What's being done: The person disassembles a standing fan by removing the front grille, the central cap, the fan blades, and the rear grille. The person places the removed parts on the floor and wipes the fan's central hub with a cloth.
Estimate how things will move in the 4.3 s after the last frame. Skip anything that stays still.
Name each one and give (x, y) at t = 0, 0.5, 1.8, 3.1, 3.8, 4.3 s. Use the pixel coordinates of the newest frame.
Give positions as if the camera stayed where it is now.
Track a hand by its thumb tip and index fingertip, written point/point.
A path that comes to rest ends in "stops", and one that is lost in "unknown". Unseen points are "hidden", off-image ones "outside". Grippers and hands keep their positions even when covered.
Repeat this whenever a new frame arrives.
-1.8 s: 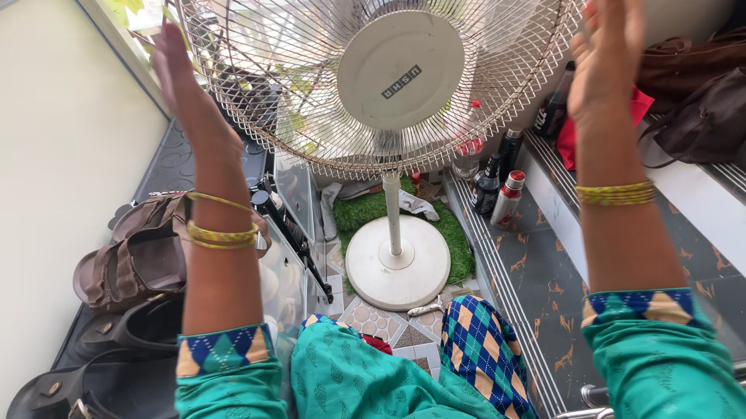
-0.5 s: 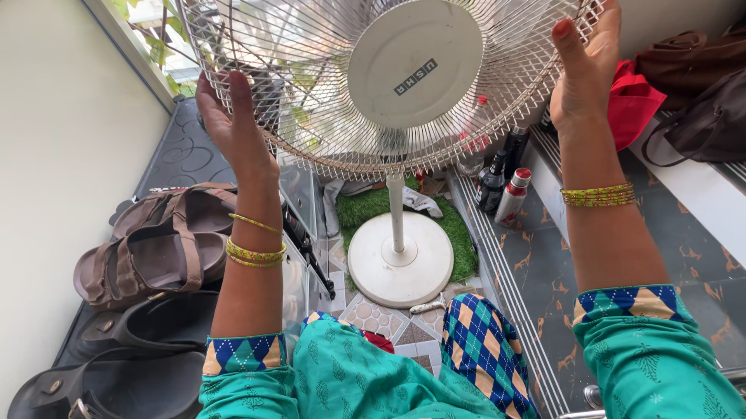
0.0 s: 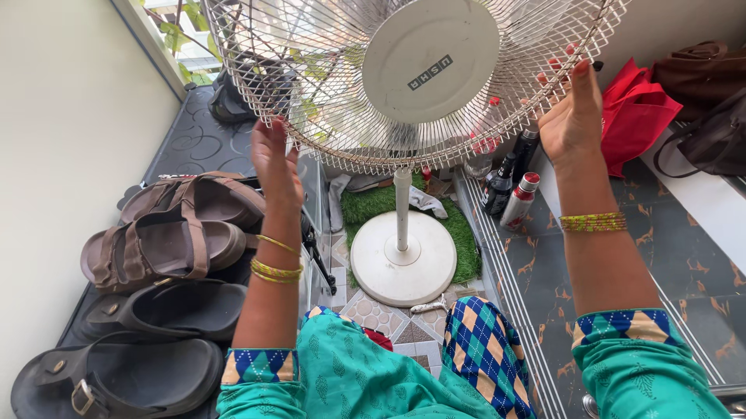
white wire front fan grille: (428, 61) (435, 60) (440, 61) (461, 107) (477, 144) (523, 161)
left hand: (272, 126)/(268, 114) (292, 131)/(275, 122) (288, 120)/(273, 109) (304, 168)/(288, 143) (332, 203)/(311, 176) (377, 219)/(348, 188)
right hand: (588, 70)/(575, 44) (572, 73)/(570, 51) (583, 71)/(573, 50) (599, 138)/(614, 90) (589, 184)/(602, 133) (623, 201)/(632, 152)

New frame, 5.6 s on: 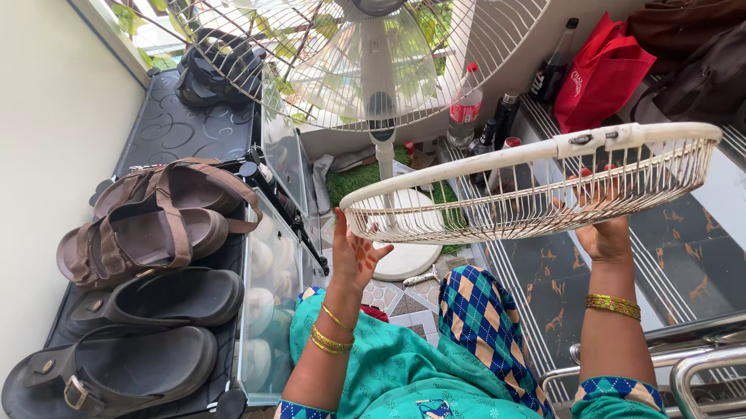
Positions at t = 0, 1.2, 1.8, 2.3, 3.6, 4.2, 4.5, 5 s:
white wire front fan grille: (525, 192) (499, 249) (487, 244) (493, 228) (505, 235) stops
left hand: (335, 211)/(371, 203) (374, 231)/(382, 214) (376, 228)/(377, 202) (397, 193)/(397, 183) (445, 225)/(430, 229) (450, 232)/(454, 238) (450, 237)/(454, 242) (453, 240)/(454, 244)
right hand: (592, 206)/(606, 168) (618, 222)/(606, 217) (640, 264)/(608, 249) (603, 281)/(596, 255) (550, 288)/(564, 278) (548, 290)/(564, 281) (548, 288)/(563, 277) (548, 287)/(563, 275)

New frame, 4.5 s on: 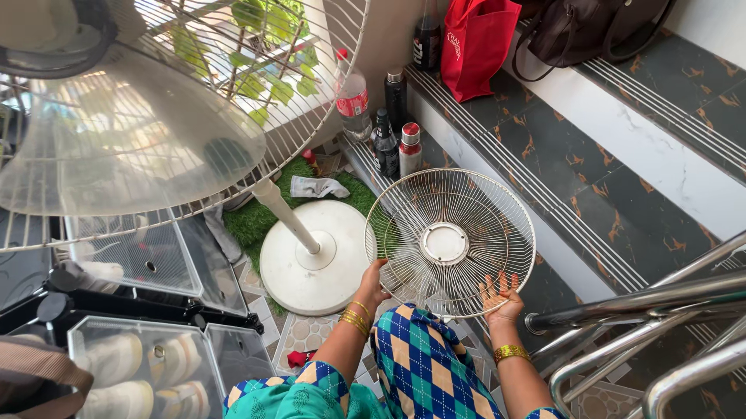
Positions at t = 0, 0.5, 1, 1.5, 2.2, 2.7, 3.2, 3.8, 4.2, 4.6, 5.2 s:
white wire front fan grille: (446, 243) (443, 237) (442, 237) (441, 240) (436, 251) (436, 268) (439, 275) (428, 313) outside stops
left hand: (384, 258)/(392, 259) (389, 260)/(393, 260) (388, 262)/(392, 263) (392, 268)/(389, 270) (382, 269)/(386, 267) (345, 285)/(355, 282) (336, 297)/(349, 293) (314, 300)/(328, 292) (269, 295)/(282, 282) (245, 323)/(257, 301) (135, 329)/(148, 296)
right hand: (503, 285)/(514, 264) (503, 282)/(513, 261) (500, 284)/(510, 262) (511, 270)/(510, 270) (498, 279)/(520, 298) (482, 283)/(502, 302) (486, 288)/(487, 299) (482, 266)/(495, 268) (457, 216)/(464, 207) (478, 211)/(476, 203) (466, 233)/(442, 224)

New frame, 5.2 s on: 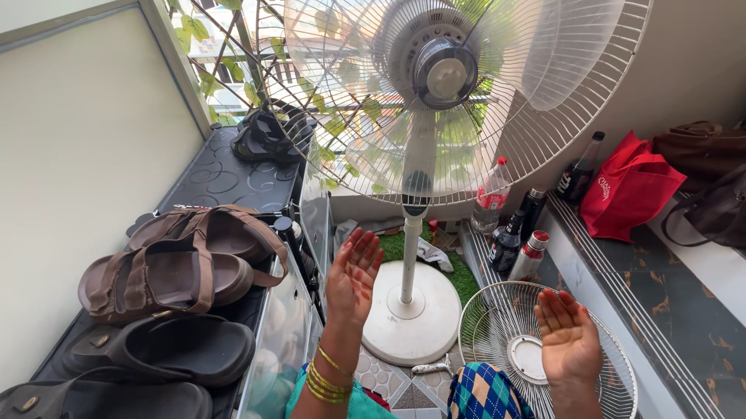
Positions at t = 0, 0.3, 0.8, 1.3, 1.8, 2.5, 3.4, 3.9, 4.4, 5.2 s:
left hand: (346, 247)/(358, 234) (331, 236)/(343, 219) (329, 243)/(340, 225) (333, 250)/(345, 230) (339, 240)/(351, 221) (434, 135)/(420, 84) (444, 125)/(428, 56) (441, 118)/(428, 56) (438, 114)/(427, 58) (442, 119)/(437, 55)
right hand: (582, 309)/(562, 295) (562, 286)/(534, 275) (524, 288)/(507, 280) (514, 294)/(499, 286) (515, 288)/(499, 280) (497, 148)/(486, 137) (452, 102)/(464, 73) (440, 100)/(463, 70) (432, 98)/(458, 75) (438, 105)/(460, 81)

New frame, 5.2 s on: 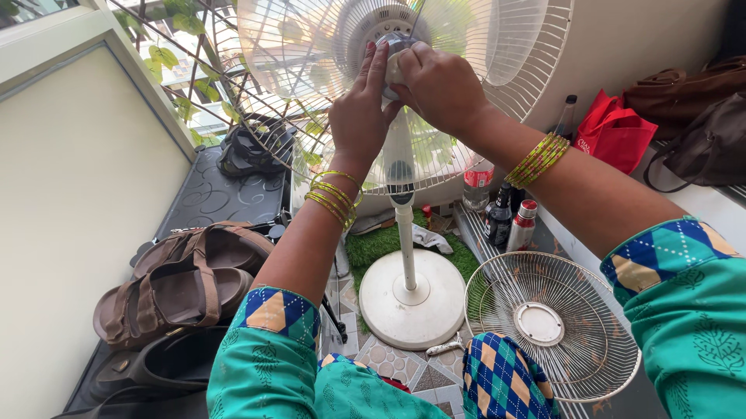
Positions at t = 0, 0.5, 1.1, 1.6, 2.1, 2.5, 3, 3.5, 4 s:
right hand: (393, 89)/(410, 62) (391, 90)/(405, 63) (399, 88)/(404, 67) (389, 91)/(407, 59) (399, 84)/(408, 65) (408, 81)/(407, 65) (389, 88)/(410, 57) (396, 83)/(406, 68) (410, 80)/(409, 70)

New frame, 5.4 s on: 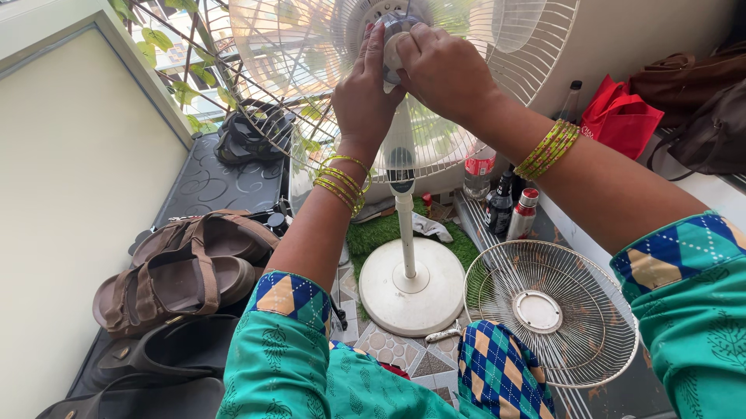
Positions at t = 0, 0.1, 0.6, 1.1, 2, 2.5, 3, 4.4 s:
right hand: (400, 74)/(410, 46) (394, 69)/(415, 47) (397, 85)/(395, 48) (395, 65)/(412, 42) (404, 76)/(392, 44) (405, 76)/(405, 37) (401, 79)/(399, 41) (402, 77)/(406, 36)

